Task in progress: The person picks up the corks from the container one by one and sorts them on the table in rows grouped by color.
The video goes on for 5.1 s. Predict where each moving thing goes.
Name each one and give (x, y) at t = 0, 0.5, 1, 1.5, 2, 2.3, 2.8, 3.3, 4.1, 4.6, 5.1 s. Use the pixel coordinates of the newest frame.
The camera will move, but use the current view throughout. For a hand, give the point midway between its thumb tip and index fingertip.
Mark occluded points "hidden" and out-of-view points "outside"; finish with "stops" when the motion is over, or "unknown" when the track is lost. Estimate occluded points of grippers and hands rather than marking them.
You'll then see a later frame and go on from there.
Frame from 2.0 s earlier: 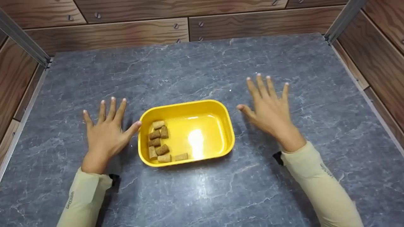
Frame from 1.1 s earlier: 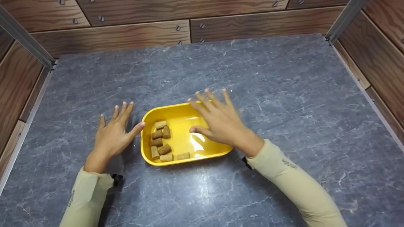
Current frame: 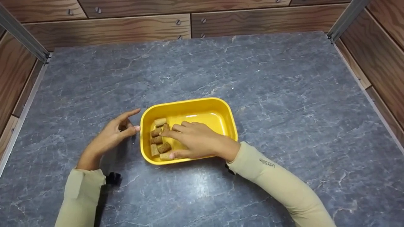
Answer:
light tan cork: (183, 155) (183, 155) (183, 155) (183, 155) (183, 155) (183, 155) (187, 154) (189, 154) (208, 122) (233, 104) (242, 103)
left hand: (149, 122) (152, 127) stops
right hand: (172, 148) (176, 156) (177, 159) (177, 160) (183, 159) (185, 160) (189, 158) (193, 157) (213, 127) (236, 109) (245, 108)

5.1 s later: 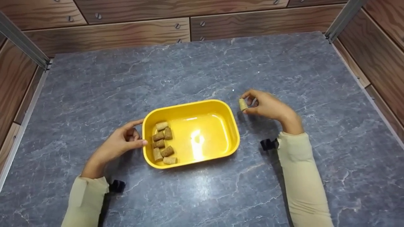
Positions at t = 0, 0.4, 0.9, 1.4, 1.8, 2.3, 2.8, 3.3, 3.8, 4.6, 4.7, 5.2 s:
right hand: (247, 109) (248, 112) (248, 115) (248, 116) (248, 114) (249, 105) (237, 107) (215, 122) (197, 136) (170, 153) (169, 155) (169, 162)

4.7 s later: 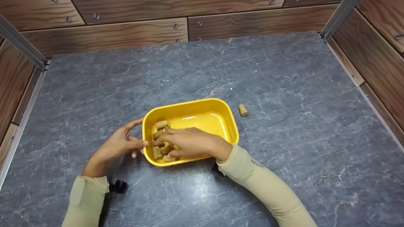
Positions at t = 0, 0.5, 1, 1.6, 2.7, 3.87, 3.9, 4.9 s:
light tan cork: (169, 158) (169, 158) (169, 158) (170, 157) (170, 154) (216, 121) (219, 120) (251, 102)
right hand: (169, 153) (169, 160) (169, 161) (175, 160) (174, 155) (221, 126) (223, 124) (254, 107)

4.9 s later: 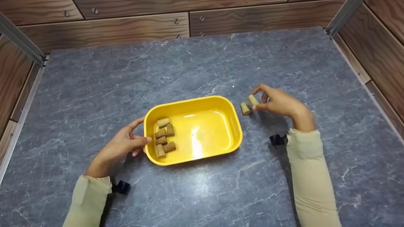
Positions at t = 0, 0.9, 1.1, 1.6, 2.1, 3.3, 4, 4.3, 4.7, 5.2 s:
right hand: (257, 105) (264, 110) (263, 110) (263, 109) (263, 109) (265, 101) (260, 97) (253, 96) (230, 101) (206, 112)

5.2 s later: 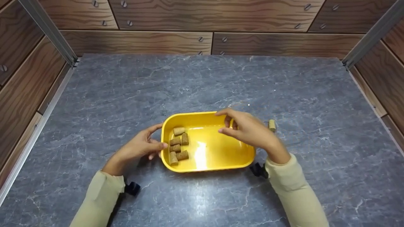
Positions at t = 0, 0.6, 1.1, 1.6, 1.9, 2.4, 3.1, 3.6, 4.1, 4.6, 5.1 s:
dark brown cork: (182, 155) (182, 155) (182, 155) (182, 155) (182, 155) (182, 155) (190, 154) (194, 154) (192, 159) (189, 163) (190, 162)
right hand: (222, 126) (202, 139) (191, 151) (191, 154) (193, 154) (194, 155) (200, 154) (204, 155) (200, 156) (198, 162) (197, 163)

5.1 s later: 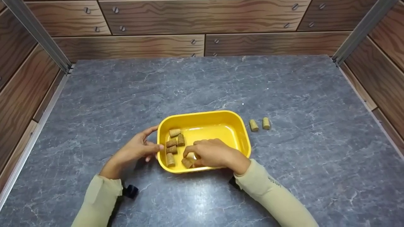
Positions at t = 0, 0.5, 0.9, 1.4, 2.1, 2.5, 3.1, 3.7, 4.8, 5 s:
dark brown cork: (187, 163) (198, 151) (218, 139) (239, 132) (258, 136) (261, 141) (262, 146) stops
right hand: (194, 163) (207, 152) (226, 143) (245, 136) (264, 140) (266, 145) (267, 148) (268, 147) (246, 121) (236, 116)

